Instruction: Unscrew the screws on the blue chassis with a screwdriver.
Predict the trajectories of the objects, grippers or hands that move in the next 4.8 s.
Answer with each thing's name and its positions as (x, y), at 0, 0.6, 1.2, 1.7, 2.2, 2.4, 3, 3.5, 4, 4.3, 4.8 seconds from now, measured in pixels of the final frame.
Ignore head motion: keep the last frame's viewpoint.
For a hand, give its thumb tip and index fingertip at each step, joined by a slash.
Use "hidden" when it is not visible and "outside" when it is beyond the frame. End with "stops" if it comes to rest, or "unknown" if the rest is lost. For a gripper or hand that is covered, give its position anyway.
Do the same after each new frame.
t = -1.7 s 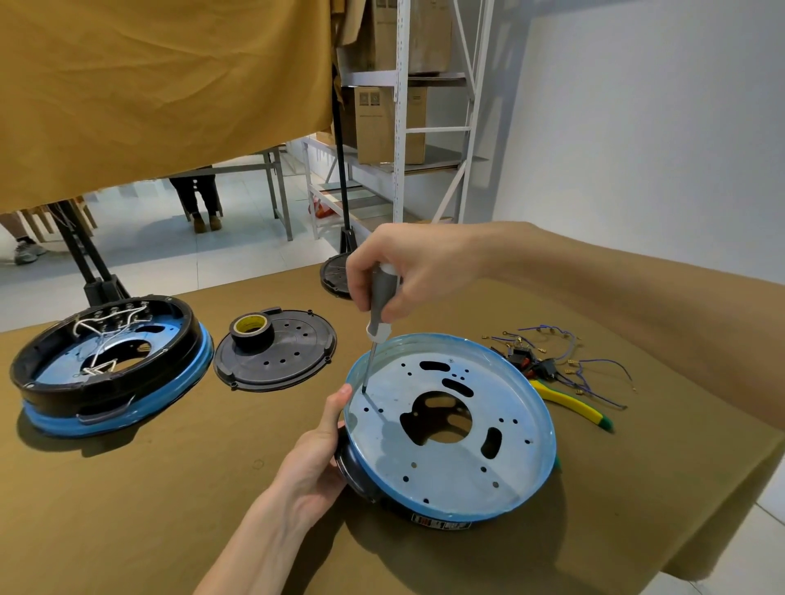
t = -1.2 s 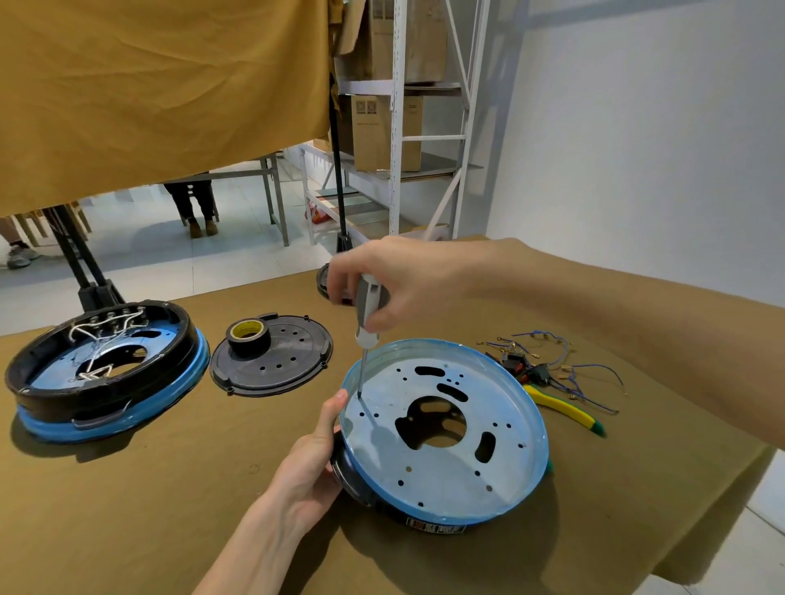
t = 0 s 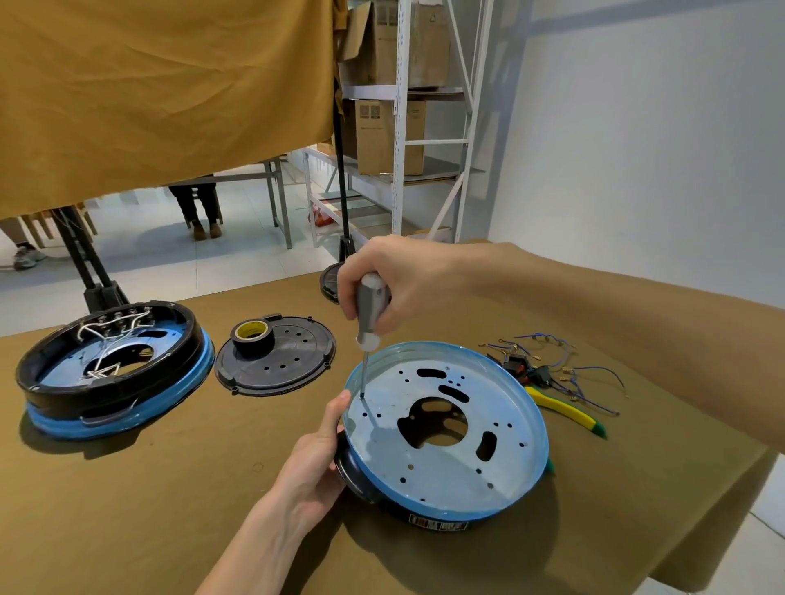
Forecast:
blue chassis with black plastic ring: (443, 434) (442, 420) (441, 419) (442, 422) (444, 425) (444, 426) (444, 425) (439, 431) (445, 475) stops
gray and white screwdriver: (369, 334) (382, 319) (379, 320) (378, 323) (376, 320) (383, 323) (380, 326) (461, 304) (445, 328) (437, 320) (429, 321)
left hand: (356, 391)/(374, 421) (361, 392)/(376, 411) (359, 394)/(369, 417) (358, 393)/(370, 416) (357, 394)/(372, 419) (356, 394)/(371, 418) (357, 393)/(375, 418) (352, 383)/(359, 373) (381, 381)/(380, 358) (412, 379)/(423, 371) (423, 372)/(418, 372)
right hand: (373, 329)/(352, 311) (365, 290)/(380, 277) (364, 297)/(367, 270) (375, 305)/(370, 275) (380, 304)/(363, 281) (366, 304)/(378, 277) (354, 296)/(370, 277) (443, 258)/(474, 271) (431, 279)/(456, 298) (421, 272)/(444, 288) (410, 277)/(432, 288)

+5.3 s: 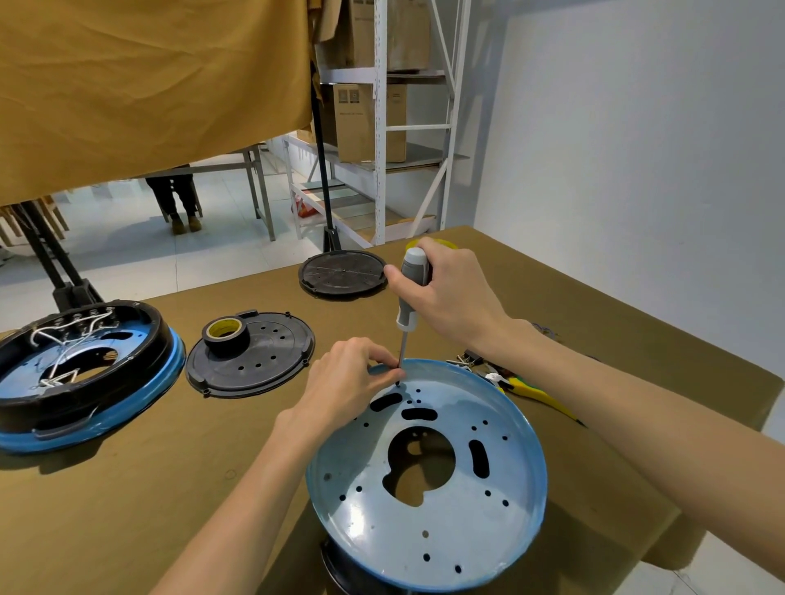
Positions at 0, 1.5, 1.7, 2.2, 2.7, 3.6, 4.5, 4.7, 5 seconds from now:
gray and white screwdriver: (407, 315) (408, 331) (409, 326) (414, 325) (406, 324) (406, 325) (393, 333) stops
left hand: (404, 367)/(399, 367) (409, 366)/(399, 374) (406, 369)/(401, 371) (404, 371)/(408, 374) (402, 377)/(405, 376) (398, 386)/(402, 378) (359, 395)/(365, 394) (359, 380)/(376, 387) (355, 381)/(369, 381)
right hand: (385, 267)/(411, 278) (415, 311)/(391, 321) (386, 315)/(401, 277) (379, 307)/(424, 283) (375, 292)/(396, 283) (404, 314)/(379, 293) (375, 313)/(378, 283) (374, 313)/(373, 289) (366, 306)/(379, 285)

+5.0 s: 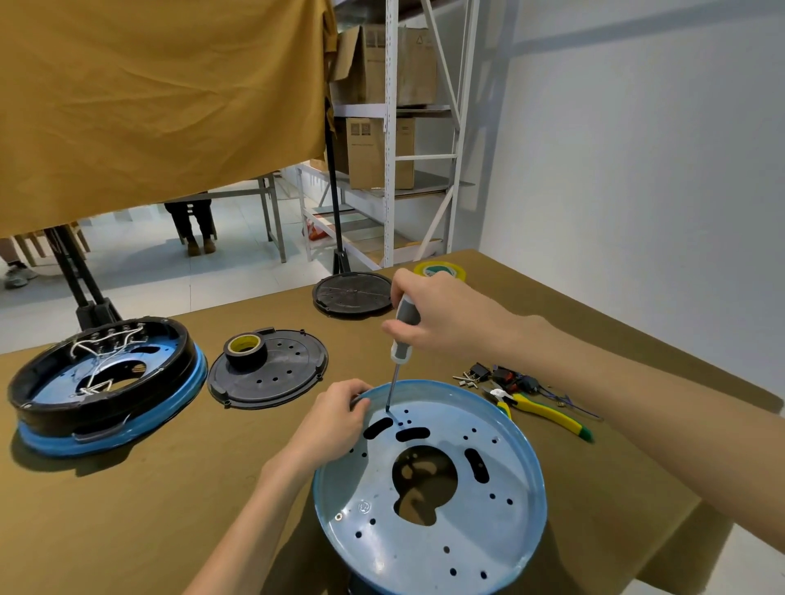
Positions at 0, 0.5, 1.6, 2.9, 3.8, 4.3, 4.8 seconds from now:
gray and white screwdriver: (400, 350) (391, 350) (394, 354) (410, 355) (451, 378) (407, 385) (407, 385)
left hand: (367, 393)/(380, 393) (368, 397)/(381, 393) (369, 395)/(381, 392) (370, 402)/(387, 406) (378, 400)/(370, 401) (369, 387)/(363, 396) (302, 405)/(307, 425)
right hand: (380, 322)/(391, 303) (386, 336)/(370, 311) (395, 347)/(366, 312) (399, 353)/(410, 333) (449, 380)/(459, 377) (433, 400)/(443, 400) (456, 382)/(463, 398)

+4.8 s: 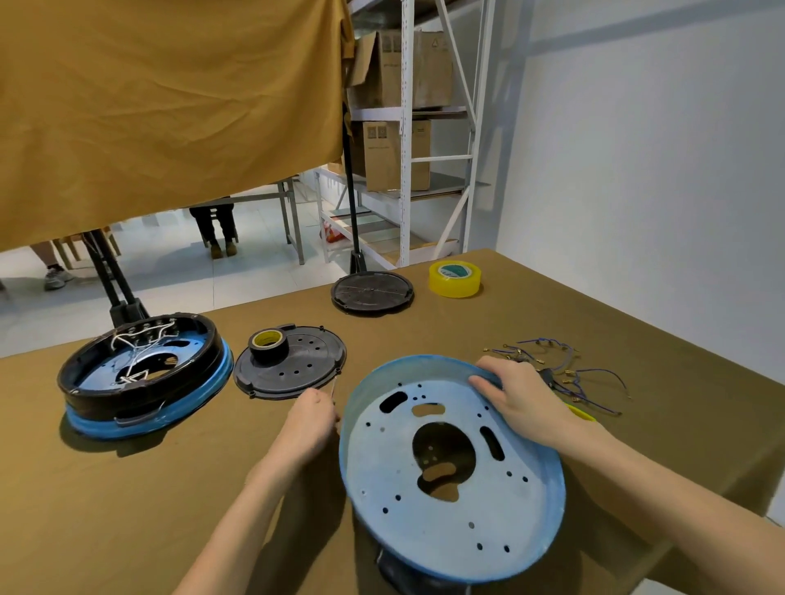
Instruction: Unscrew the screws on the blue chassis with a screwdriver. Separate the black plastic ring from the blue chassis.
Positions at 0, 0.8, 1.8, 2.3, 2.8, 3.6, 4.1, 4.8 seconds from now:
blue chassis with black plastic ring: (450, 470) (406, 421) (485, 379) (464, 395) (389, 420) (367, 431) stops
long silver screw: (334, 384) hidden (358, 424) hidden hidden (461, 365) (493, 370) hidden
left hand: (323, 396)/(327, 414) (345, 323)/(375, 347) (370, 423)/(369, 393) (360, 429)/(363, 420) (312, 374)/(314, 365) (450, 362)/(461, 353) (431, 377)/(440, 357) (415, 392)/(430, 388)
right hand: (470, 375)/(477, 391) (454, 327)/(451, 339) (548, 317)/(528, 329) (534, 354)/(510, 358) (459, 393)/(437, 400) (463, 373)/(448, 374) (495, 368)/(490, 377) (497, 368)/(497, 376)

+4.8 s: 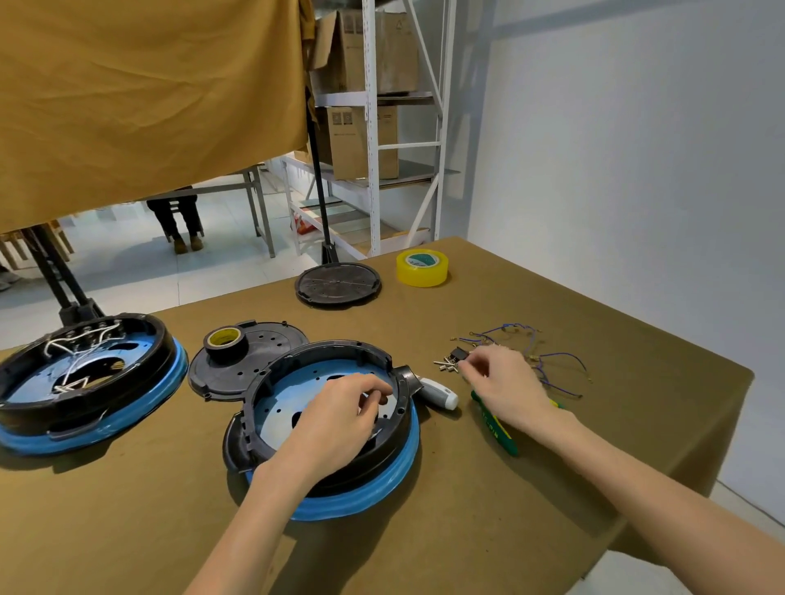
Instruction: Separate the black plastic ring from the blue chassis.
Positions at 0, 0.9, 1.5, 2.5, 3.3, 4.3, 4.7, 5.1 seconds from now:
blue chassis with black plastic ring: (328, 428) (347, 449) (351, 452) (343, 439) (347, 438) (373, 402) (372, 417) (374, 427)
gray and white screwdriver: (430, 391) (430, 388) (413, 325) (369, 375) (401, 376) (390, 343) (338, 360) (323, 363)
left hand: (376, 386)/(392, 381) (267, 413)/(269, 380) (269, 422)/(270, 379) (366, 483)/(377, 447) (388, 494)/(378, 458) (292, 387)/(317, 391) (275, 402)/(298, 432) (282, 415)/(301, 451)
right hand: (460, 357)/(462, 365) (417, 391)/(424, 384) (439, 273)/(425, 293) (363, 296)/(358, 315) (377, 302)/(385, 339) (423, 306)/(406, 327) (343, 322)/(349, 343) (323, 323)/(334, 349)

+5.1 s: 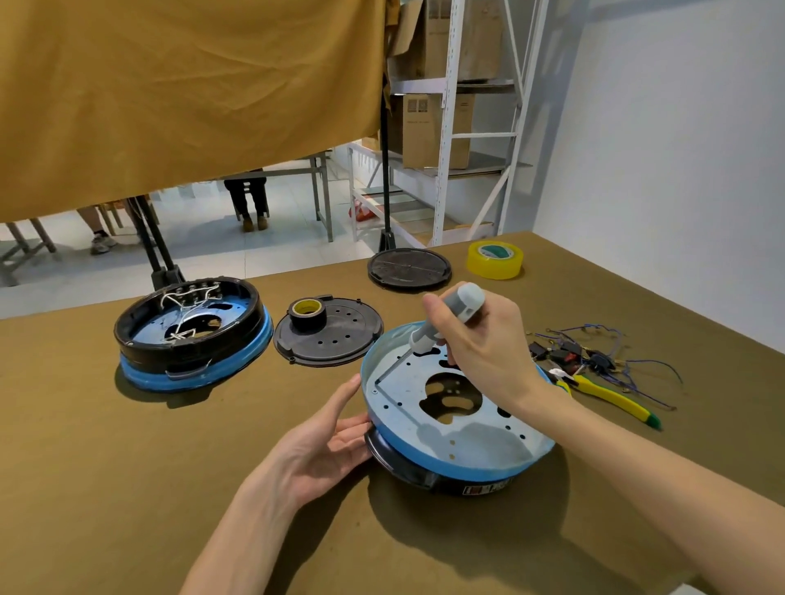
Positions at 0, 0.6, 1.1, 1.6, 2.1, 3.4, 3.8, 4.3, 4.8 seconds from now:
blue chassis with black plastic ring: (456, 407) (465, 405) (468, 404) (467, 403) (477, 407) stops
gray and white screwdriver: (426, 336) (429, 331) (427, 323) (422, 315) (412, 314) (399, 324) (400, 323) (403, 319) (410, 323)
left hand: (374, 382)/(383, 420) (378, 389)/(385, 422) (380, 378)/(391, 410) (382, 375)/(411, 400) (404, 388)/(408, 398) (408, 398)/(410, 401) (403, 387)/(408, 399) stops
right hand: (429, 297)/(435, 323) (433, 283)/(435, 313) (427, 270)/(432, 303) (417, 258)/(429, 293) (393, 261)/(411, 281) (391, 235)/(374, 287) (386, 250)/(374, 285) (404, 241)/(383, 288) (445, 237)/(380, 292)

